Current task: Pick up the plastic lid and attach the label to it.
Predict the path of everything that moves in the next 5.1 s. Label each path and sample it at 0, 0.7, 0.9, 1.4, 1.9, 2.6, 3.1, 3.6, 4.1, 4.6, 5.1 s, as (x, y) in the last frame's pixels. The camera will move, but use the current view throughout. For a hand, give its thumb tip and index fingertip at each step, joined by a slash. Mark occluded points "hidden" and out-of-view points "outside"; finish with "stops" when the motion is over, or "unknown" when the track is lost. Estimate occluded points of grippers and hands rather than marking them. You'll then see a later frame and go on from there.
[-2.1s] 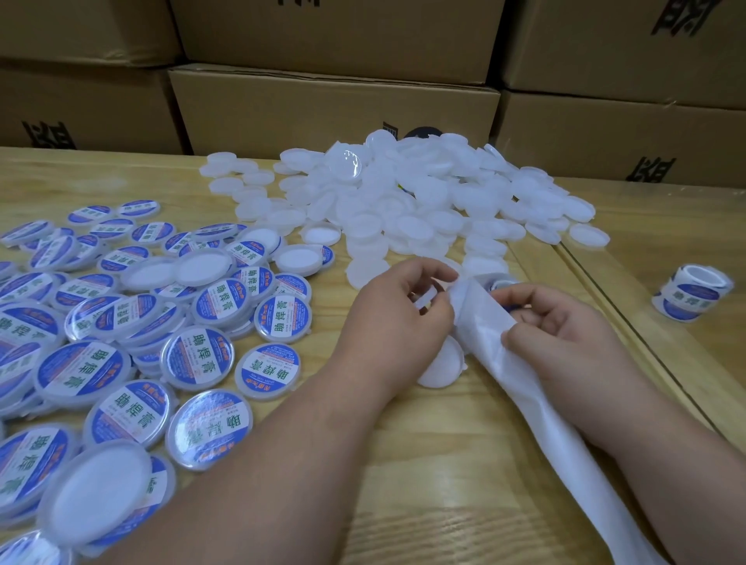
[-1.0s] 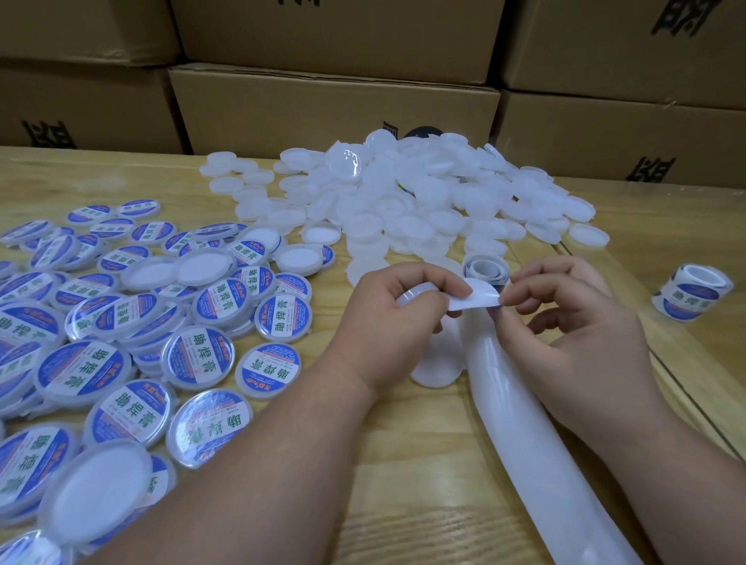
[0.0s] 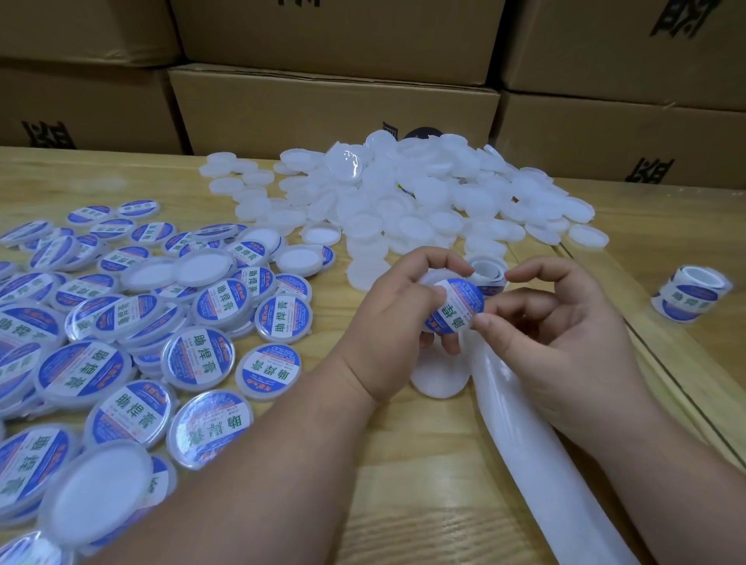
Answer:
translucent plastic lid: (442, 294) (457, 305) (458, 305) (416, 277) (393, 257) (384, 241) (277, 249) stops
round blue label: (455, 305) (461, 306) (461, 306) (416, 277) (395, 257) (384, 239) (277, 247) stops
translucent plastic lid: (441, 372) (441, 372) (441, 372) (441, 372) (441, 372) (441, 372) (441, 372) (441, 372) (441, 372) (440, 343) (467, 334)
translucent plastic lid: (368, 274) (368, 274) (368, 274) (368, 274) (368, 274) (368, 274) (368, 274) (391, 278) (409, 281) (424, 283) (396, 271)
label roll with backing strip: (486, 275) (486, 275) (486, 275) (486, 275) (486, 275) (486, 275) (486, 275) (486, 275) (490, 281) (510, 279) (527, 282)
left hand: (438, 299)/(475, 278) (455, 271)/(477, 280) (453, 268)/(477, 275) (421, 249)/(431, 245) (412, 266)/(396, 225) (383, 231)/(403, 249) (326, 235)/(329, 229) (402, 294)/(403, 252) (449, 320)/(455, 311) (474, 386)/(449, 309) (506, 364)/(480, 318)
right hand: (478, 320)/(508, 275) (475, 319)/(502, 280) (478, 317)/(503, 283) (513, 300)/(513, 276) (520, 301)/(519, 278) (515, 305)/(513, 284) (518, 306)/(512, 286) (524, 301)/(520, 290) (475, 325)/(488, 347) (505, 330)/(527, 354) (528, 340)/(551, 353)

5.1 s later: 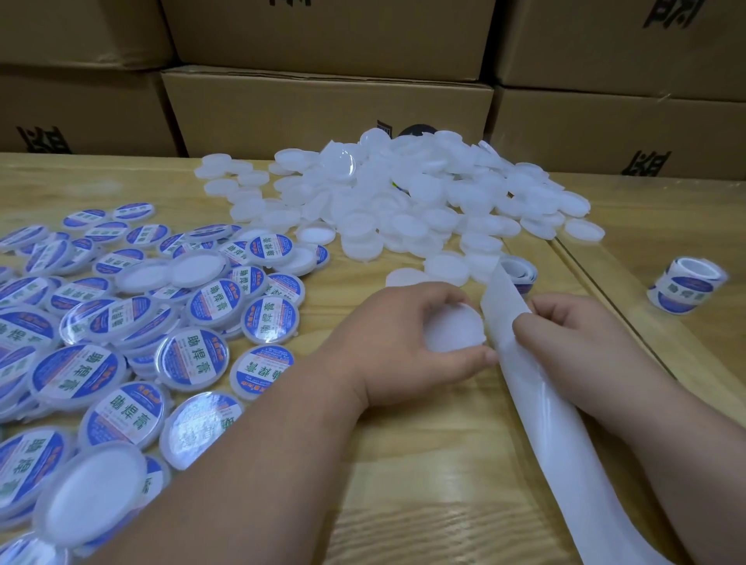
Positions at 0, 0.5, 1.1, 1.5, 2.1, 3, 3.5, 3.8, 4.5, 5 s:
translucent plastic lid: (452, 328) (467, 335) (474, 331) (471, 331) (445, 314) (453, 314) (458, 314) (454, 310) (449, 308) (459, 319)
round blue label: hidden hidden hidden hidden hidden hidden (504, 319) (497, 322) (489, 308) (476, 297)
label roll with backing strip: (514, 276) (507, 280) (512, 279) (509, 281) (508, 303) (524, 289) (526, 295) (512, 298) (509, 296) (525, 293)
left hand: (498, 358)/(473, 313) (455, 294)/(457, 313) (486, 358)/(477, 311) (492, 363)/(482, 302) (466, 341)/(470, 298) (483, 368)/(515, 375) (459, 327)/(469, 296) (468, 326)/(451, 336) (507, 313)/(474, 281) (490, 323)/(493, 303)
right hand: (519, 335)/(543, 347) (497, 341)/(528, 360) (493, 345)/(496, 356) (514, 361)/(509, 364) (493, 305)/(520, 355) (511, 280)/(512, 339) (519, 327)/(504, 339) (523, 343)/(493, 345) (494, 327)/(493, 347) (499, 339)/(475, 340)

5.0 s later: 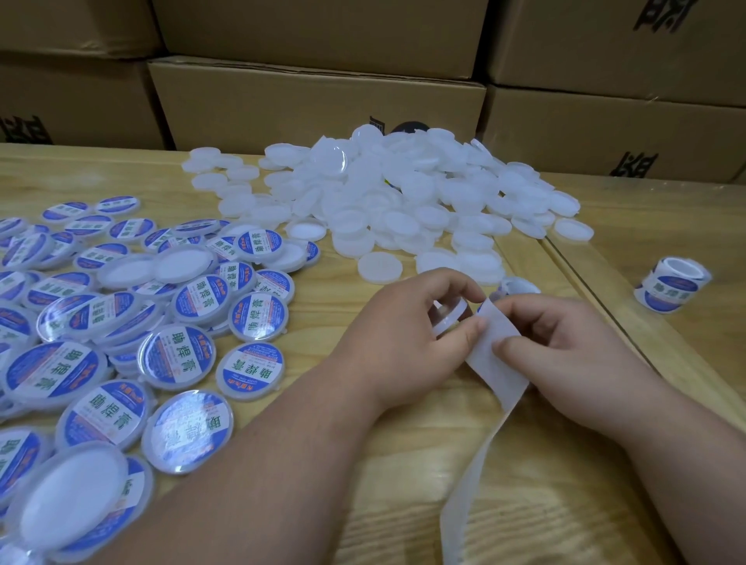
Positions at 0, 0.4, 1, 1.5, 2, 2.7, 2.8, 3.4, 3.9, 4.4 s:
translucent plastic lid: (450, 317) (426, 295) (412, 284) (420, 303) (417, 278) (428, 291) (430, 290) (439, 294) (424, 277) (397, 270)
round blue label: (468, 295) (457, 286) (460, 297) (479, 277) (463, 279) (435, 292) (436, 292) (444, 296) (424, 275) (397, 269)
label roll with backing strip: (516, 290) (511, 287) (487, 319) (487, 319) (487, 319) (487, 319) (487, 319) (487, 319) (494, 293) (480, 303)
left hand: (481, 321)/(485, 301) (439, 296)/(461, 276) (433, 295)/(459, 288) (420, 280)/(451, 268) (394, 234)/(433, 241) (421, 271)/(457, 258) (424, 273)/(461, 258) (449, 251)/(470, 261) (438, 266)/(447, 247) (406, 232)/(418, 244)
right hand: (490, 337)/(466, 337) (511, 350)/(465, 332) (492, 308)/(485, 284) (490, 294)/(498, 293) (477, 291)/(493, 253) (455, 303)/(479, 255) (456, 301)/(483, 256) (456, 300)/(482, 261) (479, 291)/(488, 266) (509, 253)/(504, 253)

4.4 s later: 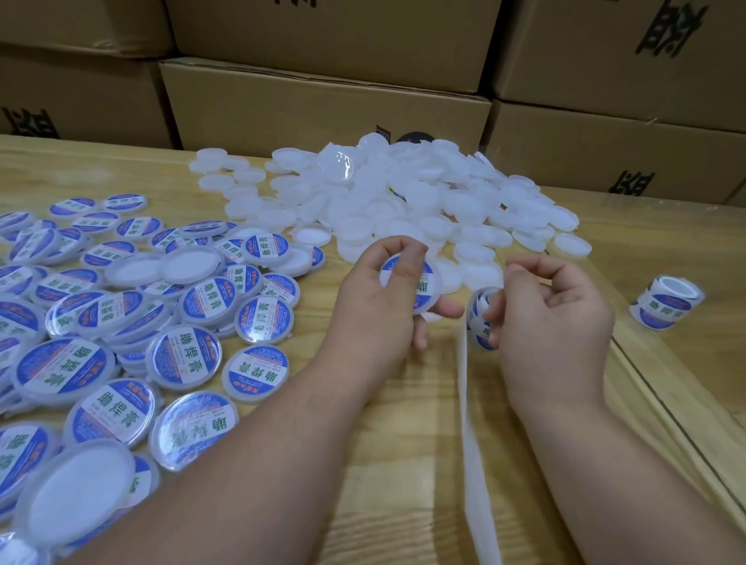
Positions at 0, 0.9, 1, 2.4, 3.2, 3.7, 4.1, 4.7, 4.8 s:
translucent plastic lid: (410, 283) (199, 260) (170, 281) stops
round blue label: (410, 282) (199, 259) (170, 278) stops
translucent plastic lid: hidden (423, 307) (423, 307) (423, 307) (430, 323) (398, 286) (403, 292) (394, 284) (400, 288)
label roll with backing strip: (486, 317) (488, 319) (492, 323) (464, 324) (472, 321) (472, 319) (466, 312) (448, 301) (451, 306)
left hand: (414, 243)/(425, 255) (216, 221)/(253, 218) (183, 234)/(231, 226) (461, 409)/(450, 428) (437, 326)/(421, 332) (436, 264)/(425, 287) (439, 287)/(428, 286) (433, 285)/(421, 275) (439, 290)/(428, 280)
right hand: (513, 267)/(509, 268) (514, 288)/(506, 287) (524, 290)/(515, 287) (476, 318)/(471, 349) (485, 293)/(492, 343) (464, 315)/(469, 314) (470, 324)/(470, 322) (487, 308)/(478, 299) (497, 286)/(488, 303)

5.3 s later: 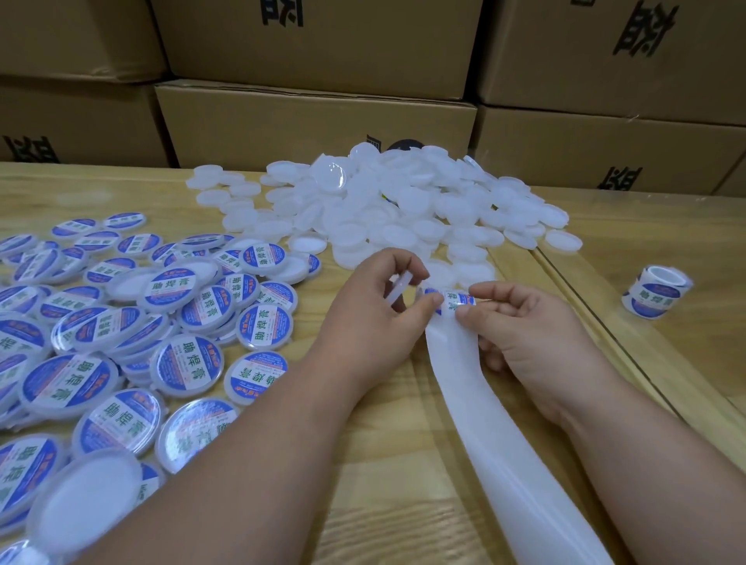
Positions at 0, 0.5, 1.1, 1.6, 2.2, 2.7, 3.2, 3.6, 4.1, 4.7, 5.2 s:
translucent plastic lid: (399, 288) (422, 305) (408, 295) (362, 275) (397, 303) (396, 291) (417, 305) (417, 305) (414, 294) (384, 272) (336, 232)
round blue label: (449, 301) (443, 307) (444, 297) (410, 271) (447, 269) (433, 292) (421, 303) (420, 304) (416, 293) (386, 272) (337, 232)
label roll with backing strip: (449, 310) (448, 319) (451, 313) (437, 329) stops
left hand: (441, 294)/(430, 278) (457, 318)/(450, 300) (432, 297)/(439, 288) (383, 276)/(406, 265) (392, 274)/(424, 263) (390, 256)/(428, 260) (414, 294)/(454, 279) (417, 290)/(452, 283) (398, 303)/(434, 271) (359, 232)/(396, 255) (365, 241)/(374, 237)
right hand: (459, 309)/(468, 291) (456, 310)/(457, 282) (455, 315)/(451, 279) (471, 300)/(470, 274) (464, 292)/(471, 291) (460, 301)/(449, 313) (444, 305)/(431, 313) (441, 307)/(433, 320) (448, 298)/(437, 288) (492, 290)/(481, 275) (484, 298)/(477, 265)

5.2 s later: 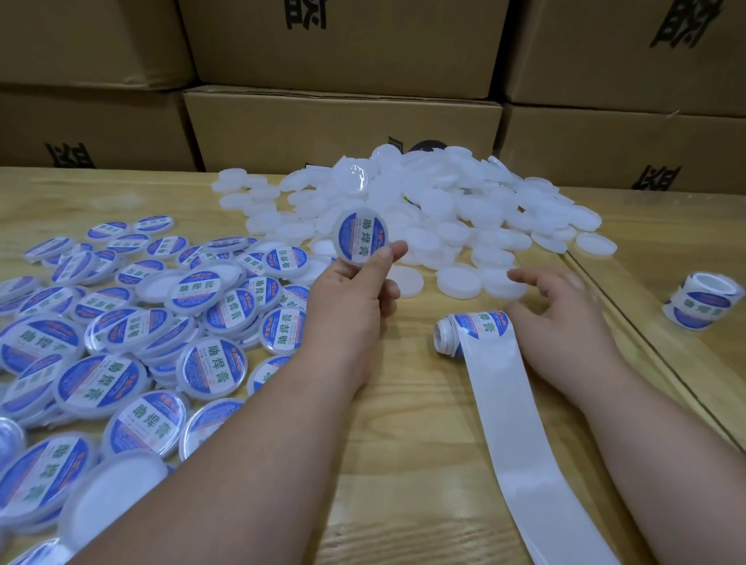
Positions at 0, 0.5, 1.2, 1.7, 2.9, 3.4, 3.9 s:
translucent plastic lid: (361, 237) (274, 263) (274, 276) stops
round blue label: (362, 237) (274, 262) (274, 274) stops
translucent plastic lid: (404, 281) (404, 281) (408, 294) (411, 302) (405, 280) (445, 311) (445, 308)
label roll with backing strip: (459, 334) (459, 334) (459, 334) (459, 334) (459, 294) (475, 291) (475, 289)
left hand: (389, 246)/(399, 242) (287, 244)/(324, 235) (407, 304)/(441, 266) (423, 300)/(409, 262) (426, 270)/(431, 270) (489, 331)/(482, 300) (480, 323)/(483, 294)
right hand: (512, 305)/(504, 271) (502, 311)/(499, 278) (512, 309)/(504, 278) (527, 288)/(519, 294) (477, 316)/(478, 332) (477, 312)/(480, 329) (486, 319)/(483, 330)

